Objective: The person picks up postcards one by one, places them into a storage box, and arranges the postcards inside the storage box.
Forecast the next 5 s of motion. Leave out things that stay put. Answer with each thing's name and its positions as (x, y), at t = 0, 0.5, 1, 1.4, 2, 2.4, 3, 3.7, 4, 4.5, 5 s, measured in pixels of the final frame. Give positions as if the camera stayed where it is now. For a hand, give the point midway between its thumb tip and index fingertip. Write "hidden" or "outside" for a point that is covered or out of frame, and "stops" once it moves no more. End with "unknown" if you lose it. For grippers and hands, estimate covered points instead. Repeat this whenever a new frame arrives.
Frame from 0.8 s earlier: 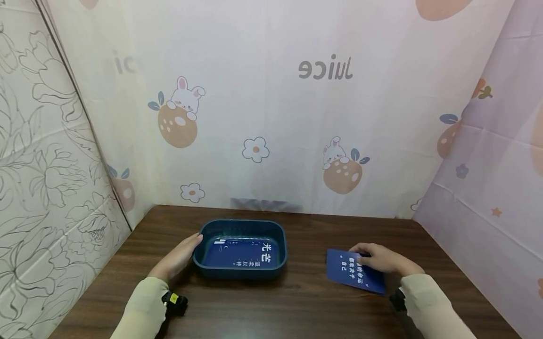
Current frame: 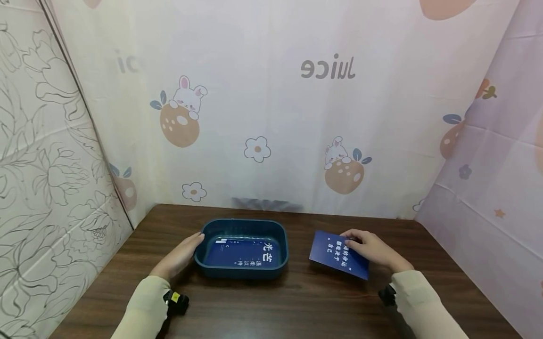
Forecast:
blue postcard with white text: (339, 254) (325, 246) (303, 240) (281, 236) (257, 235) (251, 243) (249, 251) stops
right hand: (352, 241) (337, 233) (316, 227) (295, 221) (270, 220) (265, 227) (263, 237) (263, 237) (265, 236) (276, 228) (291, 227)

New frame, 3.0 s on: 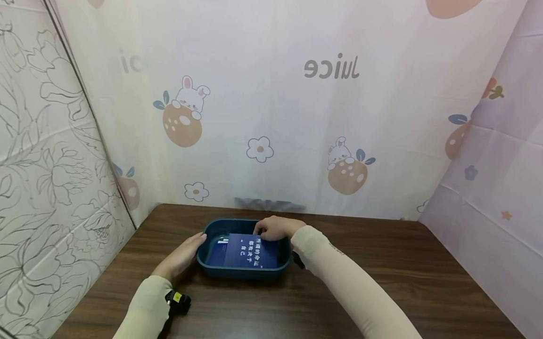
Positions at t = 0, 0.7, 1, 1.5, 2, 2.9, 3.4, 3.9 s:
blue postcard with white text: (251, 251) (252, 253) (253, 254) (253, 254) (253, 254) (253, 254) (262, 256) (274, 261)
teal plastic storage box: (243, 250) (243, 250) (243, 250) (243, 250) (243, 250) (244, 250) (253, 251) (265, 255)
right hand: (265, 238) (265, 237) (268, 237) (278, 228) (294, 228) (294, 238) (304, 238) (315, 243)

